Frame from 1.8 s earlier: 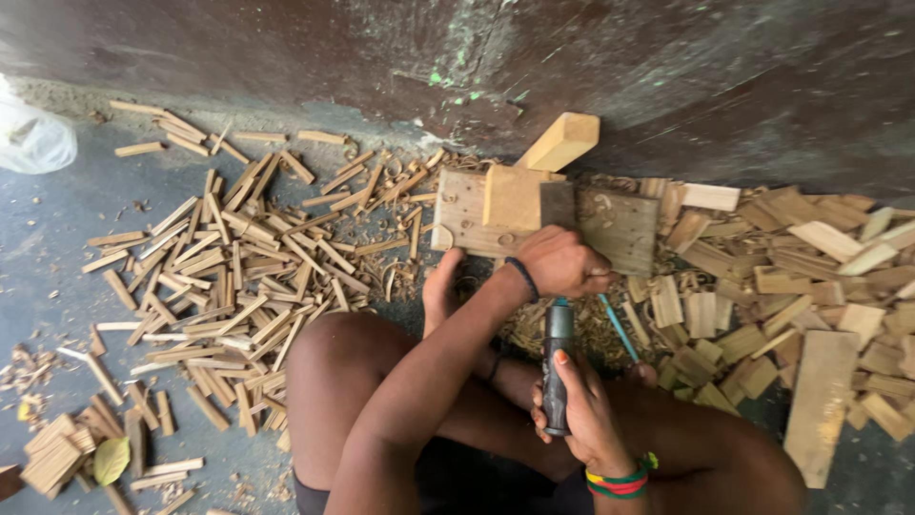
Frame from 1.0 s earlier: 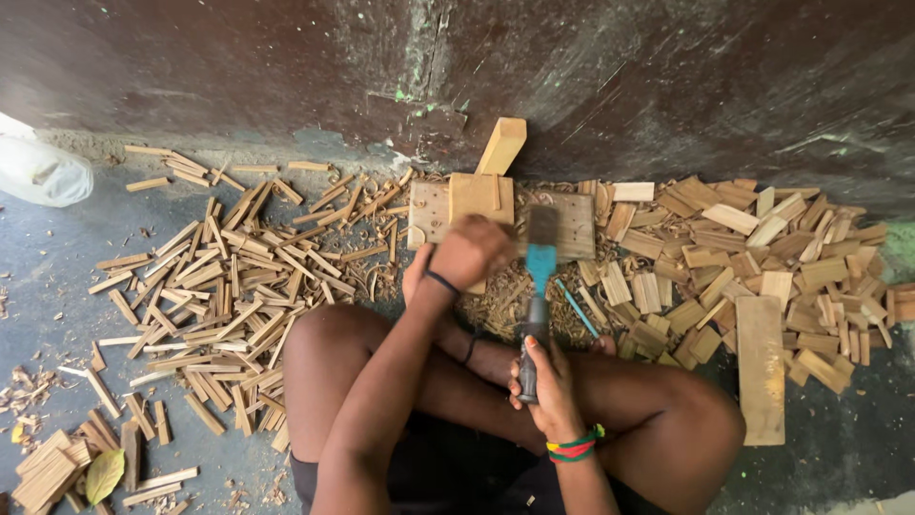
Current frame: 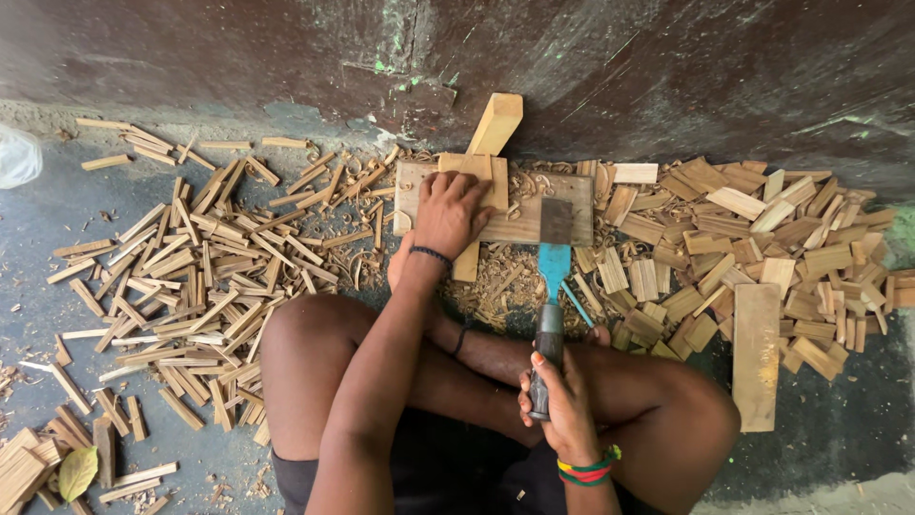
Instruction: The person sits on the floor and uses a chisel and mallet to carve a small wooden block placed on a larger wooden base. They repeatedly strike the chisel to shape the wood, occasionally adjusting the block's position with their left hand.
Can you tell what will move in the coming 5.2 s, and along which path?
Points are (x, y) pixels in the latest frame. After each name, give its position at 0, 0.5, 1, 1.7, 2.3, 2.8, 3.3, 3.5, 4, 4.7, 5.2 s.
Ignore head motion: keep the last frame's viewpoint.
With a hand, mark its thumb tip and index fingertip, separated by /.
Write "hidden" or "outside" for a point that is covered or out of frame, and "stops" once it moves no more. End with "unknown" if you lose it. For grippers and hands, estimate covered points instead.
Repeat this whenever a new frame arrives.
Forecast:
chisel with teal blade and dark handle: (552, 305) (549, 302) (523, 306) (502, 273) (571, 297) (575, 300) (559, 294) (557, 292) (575, 294) hidden hidden
thin wooden strip: (495, 175) (493, 173) (488, 181) (488, 181) (488, 181) (497, 174) (432, 209) (372, 260) outside hidden hidden
left hand: (490, 212)/(488, 182) (496, 197)/(475, 163) (565, 288)/(555, 267) (544, 245)/(523, 247) (540, 261)/(528, 256) (511, 191)/(484, 175) (423, 239)/(434, 239) (358, 302)/(374, 295) outside outside outside/(333, 502)
right hand: (537, 356)/(535, 347) (540, 355)/(534, 346) (537, 351)/(515, 349) (503, 315)/(497, 328) (570, 337)/(549, 339) (559, 342)/(552, 340) (541, 330)/(538, 332) (543, 327)/(539, 327) (563, 307)/(556, 314) (639, 298)/(610, 299) (731, 190)/(698, 172)

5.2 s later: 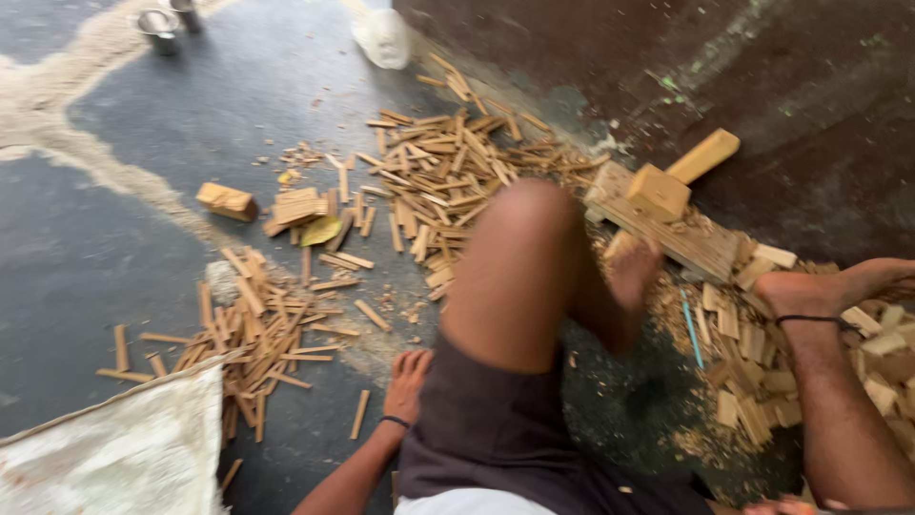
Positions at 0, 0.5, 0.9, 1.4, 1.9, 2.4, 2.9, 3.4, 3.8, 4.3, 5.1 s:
chisel with teal blade and dark handle: hidden (757, 337) (712, 314) (716, 313) (715, 313) (703, 315) (687, 293) (692, 317) (671, 318) (660, 322) (669, 334)
thin wooden strip: hidden hidden hidden hidden hidden hidden hidden hidden hidden (664, 179) (688, 172)
left hand: (432, 365)/(438, 345) outside outside (431, 150)/(424, 131) (417, 202)/(423, 186) (383, 193)/(379, 181) (411, 224)/(405, 219) (384, 182)/(382, 168) (548, 144)/(549, 131) (652, 189)/(636, 188) (672, 178)/(662, 173)
right hand: (914, 223)/(880, 219) (790, 273)/(798, 268) (653, 334)/(669, 331) (659, 342)/(672, 338) (661, 341)/(672, 336) (658, 337)/(664, 339) (641, 324)/(651, 322) (644, 347)/(649, 339) (633, 345)/(634, 342) (632, 344)/(627, 340) (634, 348)/(632, 348)

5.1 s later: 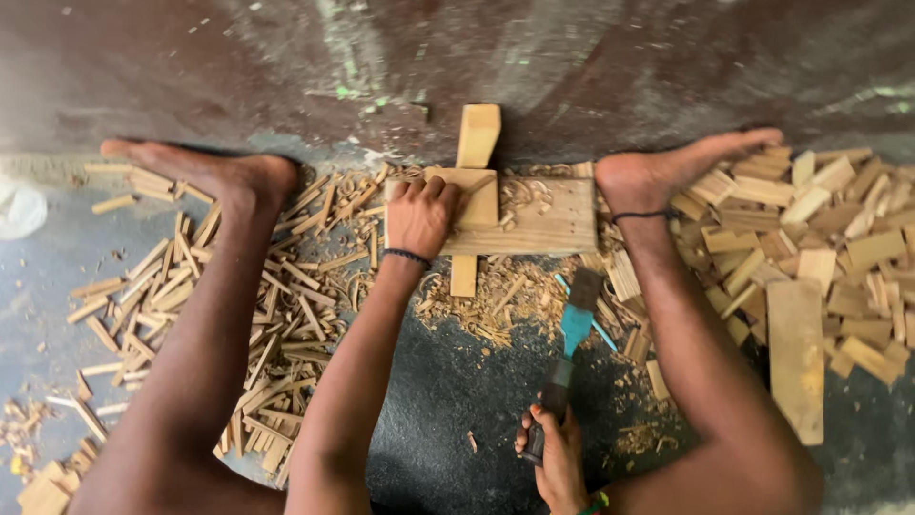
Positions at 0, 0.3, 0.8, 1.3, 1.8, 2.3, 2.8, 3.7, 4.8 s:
chisel with teal blade and dark handle: (566, 359) (550, 356) (549, 354) (547, 352) (549, 355) (548, 354) (557, 346) (511, 345) (503, 340)
left hand: (467, 193)/(453, 191) (467, 192)/(450, 194) (463, 212)/(436, 189) (464, 217)/(439, 192) (454, 213)/(436, 199) (465, 217)/(439, 204) (466, 219)/(441, 200) (561, 333)/(536, 319) (551, 319)/(526, 315)
right hand: (537, 407)/(538, 397) (526, 407)/(527, 396) (527, 408)/(526, 396) (526, 407)/(525, 398) (528, 407)/(527, 396) (527, 405)/(526, 396) (528, 402)/(534, 384) (519, 392)/(526, 355) (522, 380)/(517, 348)

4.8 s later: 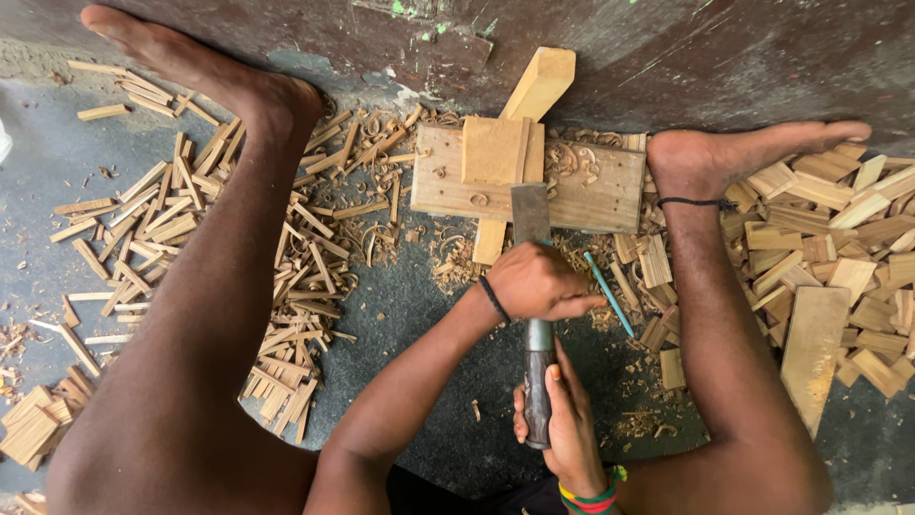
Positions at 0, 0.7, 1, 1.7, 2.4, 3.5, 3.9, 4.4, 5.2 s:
chisel with teal blade and dark handle: (538, 320) (526, 299) (537, 248) (563, 304) (535, 287) (576, 268) (592, 296) (588, 287) (583, 291)
left hand: (598, 306)/(566, 297) (586, 280)/(560, 273) (600, 225)/(579, 213) (620, 298)/(592, 276) (594, 258)/(580, 251) (567, 241)/(550, 229) (521, 181)/(507, 139) (518, 176)/(506, 137) (538, 185)/(518, 164)
right hand: (555, 365)/(547, 329) (528, 337)/(530, 306) (532, 289)/(532, 263) (574, 350)/(559, 320) (547, 332)/(540, 303) (575, 306)/(553, 312) (574, 343)/(572, 329) (588, 339)/(561, 319) (564, 338)/(556, 330)

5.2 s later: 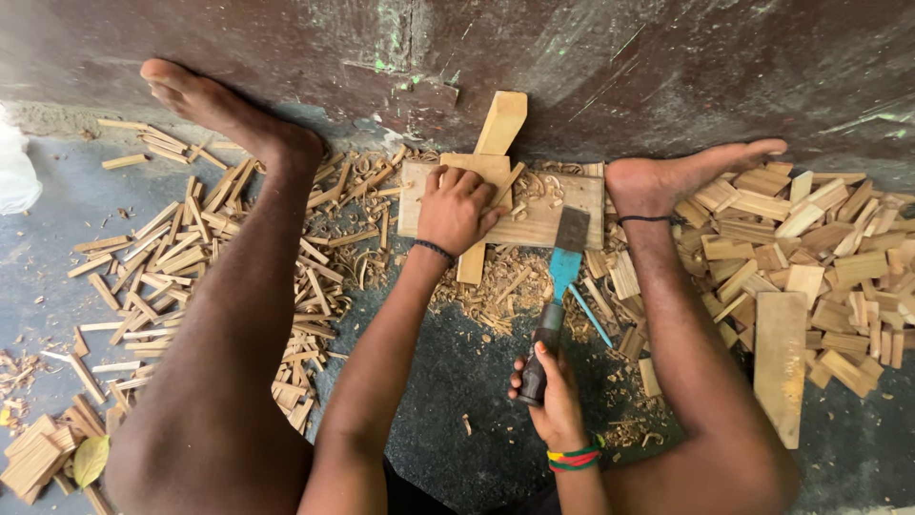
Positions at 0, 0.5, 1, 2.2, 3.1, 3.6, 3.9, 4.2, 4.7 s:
chisel with teal blade and dark handle: (555, 302) (555, 298) (552, 300) (557, 305) (560, 301) (562, 301) (561, 301) (561, 299) (570, 318)
thin wooden strip: (506, 185) (513, 172) (491, 174) (487, 181) (494, 177) stops
left hand: (505, 209)/(487, 191) (517, 196)/(492, 182) (496, 182)/(476, 198) (480, 207)/(468, 181) (475, 210)/(468, 184) (488, 219)/(476, 173) (485, 207)/(473, 174) (487, 207)/(473, 176) (568, 274)/(563, 210)
right hand: (540, 346)/(534, 341) (533, 348)/(531, 343) (530, 347)/(528, 340) (559, 351)/(535, 340) (550, 352)/(544, 344) (547, 353)/(547, 354) (546, 352)/(545, 352) (542, 351)/(547, 339) (573, 378)/(584, 340)

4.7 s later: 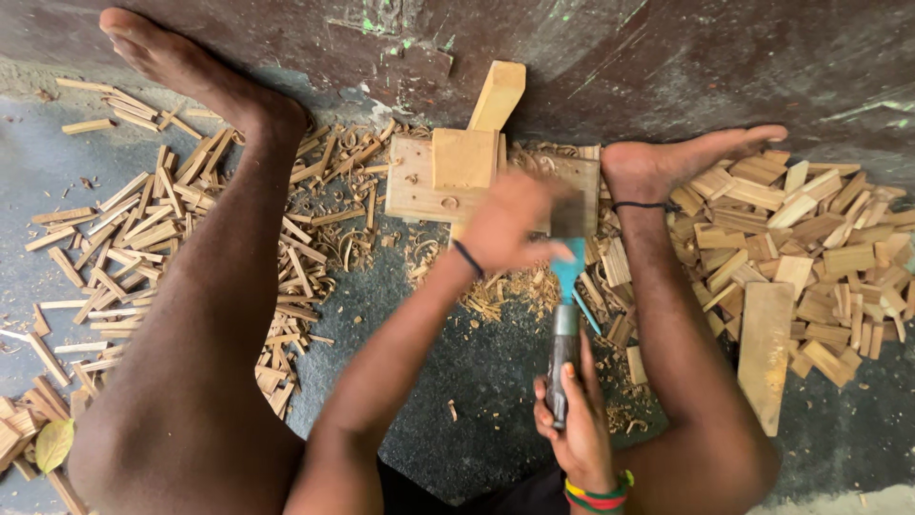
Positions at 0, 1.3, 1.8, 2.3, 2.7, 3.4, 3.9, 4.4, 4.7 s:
chisel with teal blade and dark handle: (566, 306) (524, 310) (524, 310) (510, 299) (508, 262) (546, 292) (515, 272) (519, 244) (539, 257)
left hand: (567, 261)/(564, 195) (576, 290)/(546, 285) (572, 286)/(543, 281) (562, 277)/(540, 277) (553, 235)/(540, 231) (599, 277)/(571, 268) (562, 245)/(536, 242) (556, 225)/(541, 218) (529, 245)/(520, 232)
right hand: (568, 367)/(578, 329) (553, 363)/(540, 329) (550, 364)/(539, 331) (524, 350)/(521, 322) (521, 302)/(501, 320) (567, 337)/(535, 337) (536, 316)/(514, 322) (527, 289)/(503, 309) (555, 308)/(529, 314)

